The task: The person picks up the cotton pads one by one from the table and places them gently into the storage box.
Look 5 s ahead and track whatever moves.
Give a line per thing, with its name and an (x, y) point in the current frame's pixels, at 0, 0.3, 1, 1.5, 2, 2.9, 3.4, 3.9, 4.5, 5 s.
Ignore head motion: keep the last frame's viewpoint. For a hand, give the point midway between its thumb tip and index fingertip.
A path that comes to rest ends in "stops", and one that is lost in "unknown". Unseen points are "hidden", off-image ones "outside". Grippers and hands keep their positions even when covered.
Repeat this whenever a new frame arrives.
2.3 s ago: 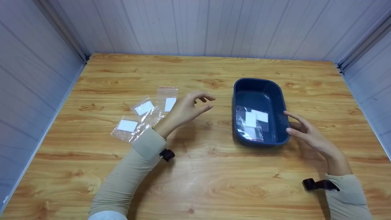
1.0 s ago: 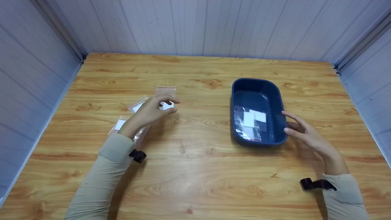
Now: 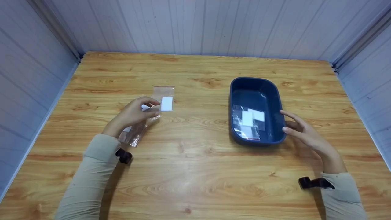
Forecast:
cotton pad in clear zip bag: (145, 109) (145, 109) (146, 111) (146, 110) (146, 108) (146, 104) (148, 103) (153, 102) (161, 100) (168, 100)
left hand: (157, 108) (154, 110) (154, 114) (153, 113) (151, 110) (148, 101) (151, 97) (156, 96) (164, 96) (172, 95)

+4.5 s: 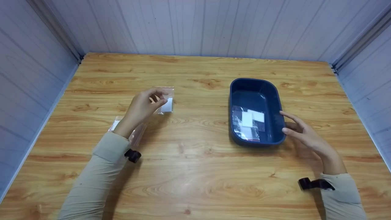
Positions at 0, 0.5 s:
left hand: (164, 97) (172, 96)

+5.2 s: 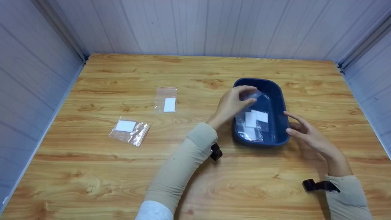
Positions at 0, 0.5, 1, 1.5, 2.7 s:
cotton pad in clear zip bag: (252, 98) (255, 109) stops
left hand: (254, 93) (253, 93) (245, 91) (233, 91) (195, 86)

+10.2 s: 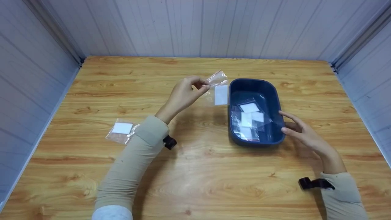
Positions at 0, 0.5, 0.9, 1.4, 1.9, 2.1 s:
cotton pad in clear zip bag: (218, 89) (229, 93) (240, 96) (251, 102) (257, 110) (258, 114)
left hand: (208, 85) (218, 89) (228, 94) (238, 100) (245, 107) (247, 110)

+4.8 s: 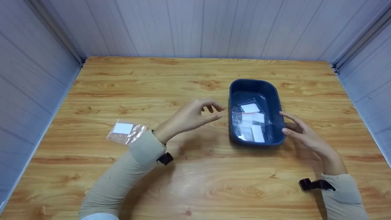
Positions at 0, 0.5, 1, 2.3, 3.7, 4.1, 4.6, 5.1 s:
left hand: (220, 112) (201, 118) (183, 123) (148, 132) (141, 137) (140, 137) (138, 135) (135, 133)

